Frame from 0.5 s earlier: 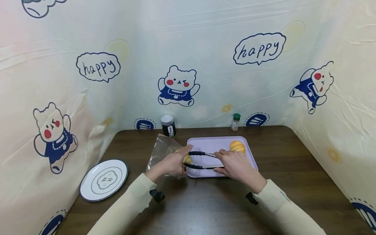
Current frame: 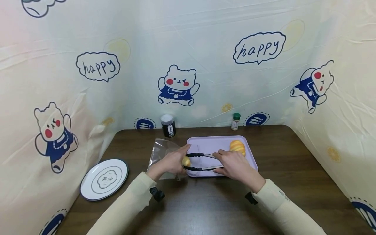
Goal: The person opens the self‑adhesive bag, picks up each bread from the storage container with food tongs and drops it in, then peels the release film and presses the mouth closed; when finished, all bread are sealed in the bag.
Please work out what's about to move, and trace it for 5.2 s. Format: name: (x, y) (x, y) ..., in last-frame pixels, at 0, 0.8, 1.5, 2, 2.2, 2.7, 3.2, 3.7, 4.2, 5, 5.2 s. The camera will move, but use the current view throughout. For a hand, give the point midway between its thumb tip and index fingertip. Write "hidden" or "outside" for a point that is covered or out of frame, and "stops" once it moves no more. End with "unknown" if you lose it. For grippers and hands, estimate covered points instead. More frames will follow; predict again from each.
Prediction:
round pale yellow pastry: (186, 161) (185, 159) (185, 162) (182, 154) (185, 157) (184, 158) (182, 157) (182, 157) (177, 153) (185, 159) (184, 159)

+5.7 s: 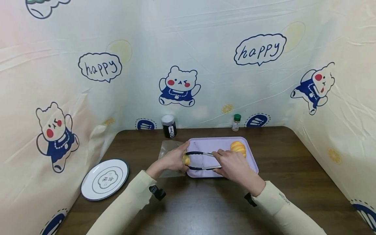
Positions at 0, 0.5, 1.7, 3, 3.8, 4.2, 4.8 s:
clear plastic bag: (172, 153) (171, 152) (173, 152) (171, 162) (170, 157) stops
black and steel food tongs: (209, 161) (207, 162) (213, 159) (235, 151) (249, 150) (253, 151) (257, 152)
round pale yellow pastry: (186, 160) (185, 158) (182, 159) (172, 160) (173, 159) (174, 158) hidden
left hand: (184, 155) (186, 156) (182, 156) (170, 157) (178, 152) (172, 153) (175, 157)
right hand: (209, 164) (206, 164) (212, 161) (233, 154) (247, 154) (251, 155) (255, 157)

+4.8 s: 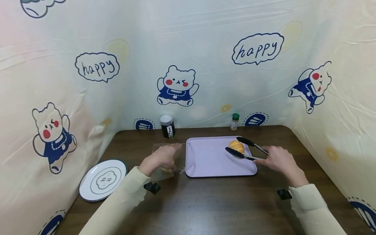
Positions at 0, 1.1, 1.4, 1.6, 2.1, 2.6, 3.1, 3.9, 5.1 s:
black and steel food tongs: (255, 151) (258, 156) (255, 155) (250, 154) (239, 156) (231, 160) (225, 162) (215, 160) (209, 158)
orange striped croissant: (237, 148) (236, 148) (231, 148) (224, 147) (211, 149) (199, 154) (192, 158) (188, 157) (187, 155)
right hand: (254, 156) (259, 162) (256, 160) (251, 159) (242, 159) (233, 163) (227, 165) (215, 163) (210, 162)

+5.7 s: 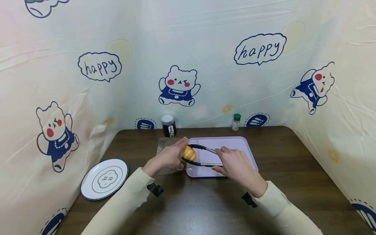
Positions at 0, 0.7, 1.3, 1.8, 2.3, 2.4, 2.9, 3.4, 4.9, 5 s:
black and steel food tongs: (209, 158) (209, 159) (210, 158) (210, 159) (210, 158) (210, 157) (209, 157) (208, 157) (214, 155) (218, 154)
right hand: (210, 162) (210, 162) (211, 162) (212, 161) (211, 161) (212, 162) (210, 161) (209, 161) (214, 159) (217, 158)

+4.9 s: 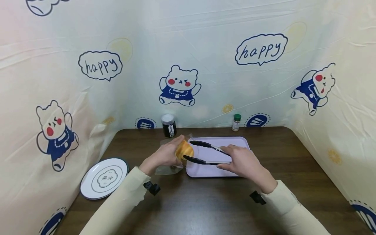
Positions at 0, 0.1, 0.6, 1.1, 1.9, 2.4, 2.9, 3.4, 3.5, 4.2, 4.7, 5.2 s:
clear plastic bag: (174, 156) (174, 156) (175, 156) (175, 155) (176, 151) (178, 150) (180, 149) (184, 149) (186, 150) (188, 150) stops
black and steel food tongs: (215, 155) (219, 154) (238, 144) (262, 142) (273, 150) (272, 152) stops
orange striped croissant: (184, 151) (185, 151) (184, 151) (183, 150) (180, 141) (181, 138) (184, 138) (188, 137) (190, 138) (194, 141) stops
round pale yellow pastry: hidden hidden hidden hidden (176, 154) (177, 154) (180, 153) (183, 154) (184, 154) (187, 157) stops
left hand: (178, 150) (178, 150) (177, 150) (176, 149) (171, 140) (172, 137) (176, 136) (179, 136) (180, 136) (186, 138) stops
right hand: (214, 159) (217, 158) (238, 148) (260, 148) (271, 157) (270, 164) (255, 148) (213, 154) (206, 157) (187, 157) (186, 157) (189, 156)

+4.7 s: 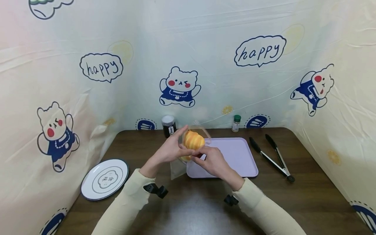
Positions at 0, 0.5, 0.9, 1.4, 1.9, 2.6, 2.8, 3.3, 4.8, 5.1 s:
clear plastic bag: (189, 151) (190, 150) (190, 150) (192, 148) (199, 140) (206, 142) (206, 143) (204, 138) (204, 139) (202, 137)
orange striped croissant: (194, 140) (194, 139) (194, 140) (194, 139) (199, 133) (201, 138) (201, 139) (198, 135) (199, 136) (197, 133)
round pale yellow pastry: (187, 157) (189, 156) (188, 157) (190, 154) (201, 150) (212, 152) (213, 153) (206, 149) (210, 150) (206, 145)
left hand: (186, 138) (185, 137) (185, 138) (184, 135) (181, 132) (184, 140) (184, 141) (180, 136) (177, 133) (177, 131)
right hand: (186, 158) (189, 156) (187, 155) (193, 152) (205, 136) (211, 132) (213, 131) (217, 131) stops

